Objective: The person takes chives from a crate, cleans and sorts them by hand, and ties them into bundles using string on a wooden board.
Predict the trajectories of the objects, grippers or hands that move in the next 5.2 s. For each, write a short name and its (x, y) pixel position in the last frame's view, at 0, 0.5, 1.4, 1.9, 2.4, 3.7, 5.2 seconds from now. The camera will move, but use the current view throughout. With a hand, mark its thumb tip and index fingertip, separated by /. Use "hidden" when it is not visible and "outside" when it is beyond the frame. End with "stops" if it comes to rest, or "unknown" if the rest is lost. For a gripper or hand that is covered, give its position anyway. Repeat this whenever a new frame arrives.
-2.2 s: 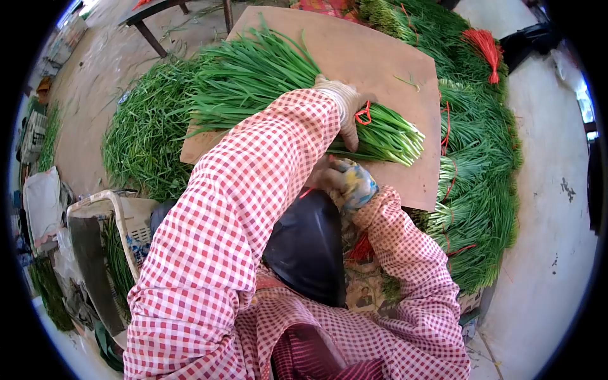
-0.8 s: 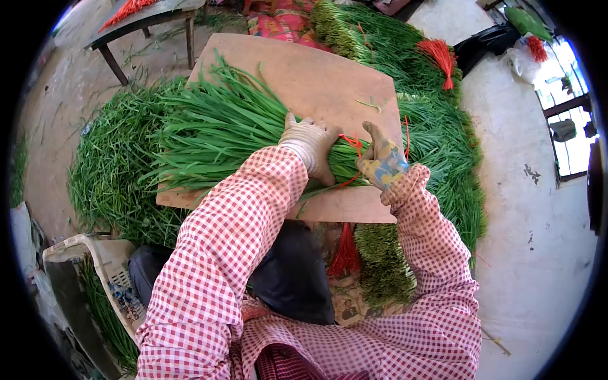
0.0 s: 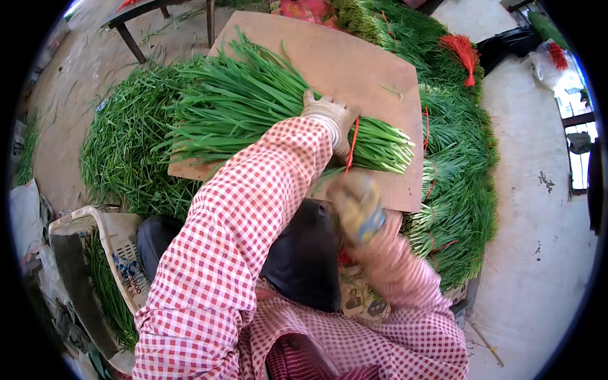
tied bundle of chives: (285, 114) (281, 98) (291, 104) (300, 105) (337, 130) (254, 127) (276, 110)
red tying string: (353, 142) (369, 144) (360, 154) (350, 150) (347, 181) hidden (326, 165)
left hand: (349, 158)/(352, 112) (359, 173)/(376, 110) (321, 159)/(347, 117) (350, 176)/(357, 148) (364, 232)/(333, 180) (370, 251)/(376, 227) (324, 152)/(342, 104)
right hand: (336, 183)/(338, 173) (398, 126)/(392, 133) (405, 117)/(395, 122) (347, 158)/(354, 124) (367, 186)/(354, 170) (341, 147)/(335, 103) (328, 199)/(317, 201)

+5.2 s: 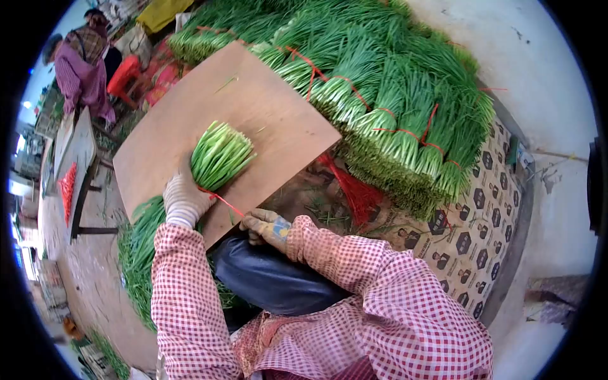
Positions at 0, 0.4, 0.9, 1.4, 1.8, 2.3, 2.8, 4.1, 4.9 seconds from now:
tied bundle of chives: (190, 185) (259, 147) (386, 179) (456, 77) (456, 77) hidden hidden hidden hidden
red tying string: (219, 199) (294, 208) (480, 202) (497, 105) hidden hidden hidden hidden hidden
red tying string: hidden hidden hidden hidden hidden hidden hidden (140, 199) (216, 348)
left hand: (213, 191)/(187, 152) (310, 209)/(280, 137) (323, 237)/(304, 188) (262, 208)/(248, 177) (301, 171)/(299, 129) (295, 163)/(302, 127) (296, 161)/(304, 125) (155, 256)/(140, 250) (264, 363)/(257, 361)
right hand: (243, 218)/(243, 225) (291, 245)/(283, 188) (464, 208)/(446, 183) (448, 155)/(446, 163) (366, 238)/(365, 237) (367, 217)/(369, 218) (361, 216)/(362, 217) (190, 113)/(186, 110) (166, 194)/(143, 188)

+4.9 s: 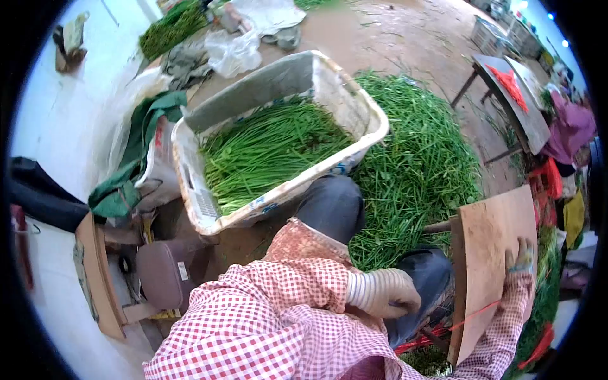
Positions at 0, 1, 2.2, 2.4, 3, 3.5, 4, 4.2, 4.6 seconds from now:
white plastic crate: (275, 142) (284, 123) (283, 131) (284, 133) (293, 141) (282, 149) stops
few chive stalks: hidden hidden hidden hidden (308, 108) (340, 90) (389, 129) (434, 165) (411, 199)
leafy weed scraps: hidden (338, 161) (338, 161) (338, 161) (338, 161) (338, 161) (338, 161) (338, 161) (344, 144)
left hand: (403, 313)/(410, 309) (312, 147)/(313, 141) (348, 111)/(356, 99) (304, 111)/(304, 108) (300, 115)/(296, 107) (330, 97)/(332, 86) (311, 153)/(308, 145) (322, 174)/(318, 166) (343, 149)/(343, 133)
right hand: (504, 256)/(516, 238) (353, 133)/(355, 128) (353, 133)/(353, 129) (355, 130)/(355, 126) (356, 130)/(356, 123) (344, 127)/(352, 107) (424, 107)/(417, 107) (453, 148)/(452, 139) (415, 188)/(412, 193)

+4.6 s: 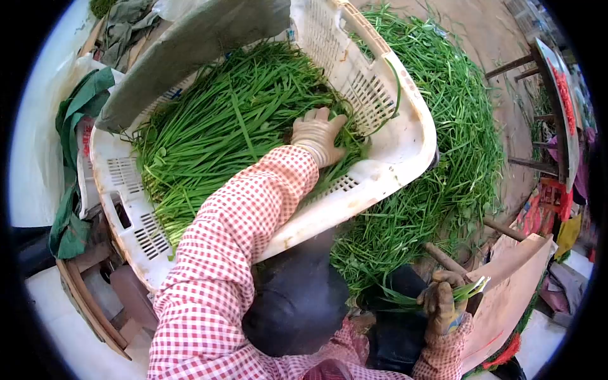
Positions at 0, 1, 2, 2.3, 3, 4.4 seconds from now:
few chive stalks: (432, 296) (473, 293) (397, 366) outside outside (487, 323)
leafy weed scraps: (344, 138) (527, 47) hidden hidden hidden hidden
left hand: (340, 146)/(343, 117) (495, 116)/(489, 75) (408, 373)/(413, 355) outside/(389, 378) outside/(411, 373) (388, 346)/(391, 337)
right hand: (445, 285)/(438, 278) (466, 285)/(464, 271) (489, 338)/(480, 325) (467, 346)/(505, 314) outside (467, 369)/(466, 366)

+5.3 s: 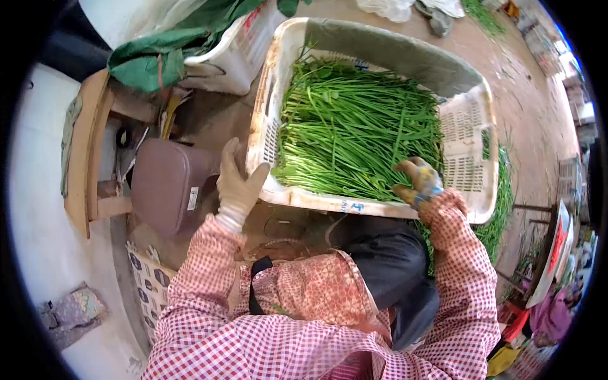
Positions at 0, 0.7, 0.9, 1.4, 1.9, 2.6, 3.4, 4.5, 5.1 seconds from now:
white plastic crate: (371, 123) (357, 126) (358, 124) (355, 126) (352, 121) (373, 131) stops
large loose bunch of chives: (342, 176) (342, 176) (342, 176) (337, 172) (343, 182) (349, 178) (347, 158) (383, 160) (367, 162)
left hand: (263, 169)/(240, 148) (264, 165)/(256, 150) (264, 164)/(254, 149) (264, 164)/(254, 149) (263, 164)/(253, 148) (290, 171)/(308, 139) (347, 164)/(354, 136) (370, 160)/(363, 130) (334, 161)/(342, 116)
right hand: (397, 189)/(399, 168) (303, 181)/(294, 149) (294, 181)/(286, 144) (282, 183)/(282, 168) (303, 185)/(299, 177) (346, 189)/(341, 177) (343, 178)/(352, 113) (364, 130)/(371, 114) (376, 130)/(380, 123)

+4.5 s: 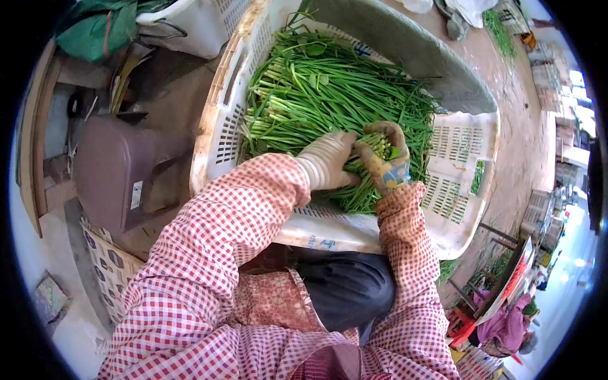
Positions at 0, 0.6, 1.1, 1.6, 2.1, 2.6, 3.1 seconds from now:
large loose bunch of chives: (366, 171) (355, 175) (434, 185) (492, 248) (442, 329) (441, 346) (481, 331)
left hand: (354, 179)/(352, 137) (308, 167)/(329, 111) (301, 158)/(318, 111) (303, 163)/(321, 114) (318, 164)/(332, 118) (452, 357)/(486, 356) (347, 334)/(355, 329)
right hand: (358, 146)/(370, 126) (372, 148)/(379, 139) (479, 183)/(490, 176) (543, 308)/(552, 296) (480, 376)/(486, 369) (475, 371)/(482, 369) (511, 377)/(518, 375)

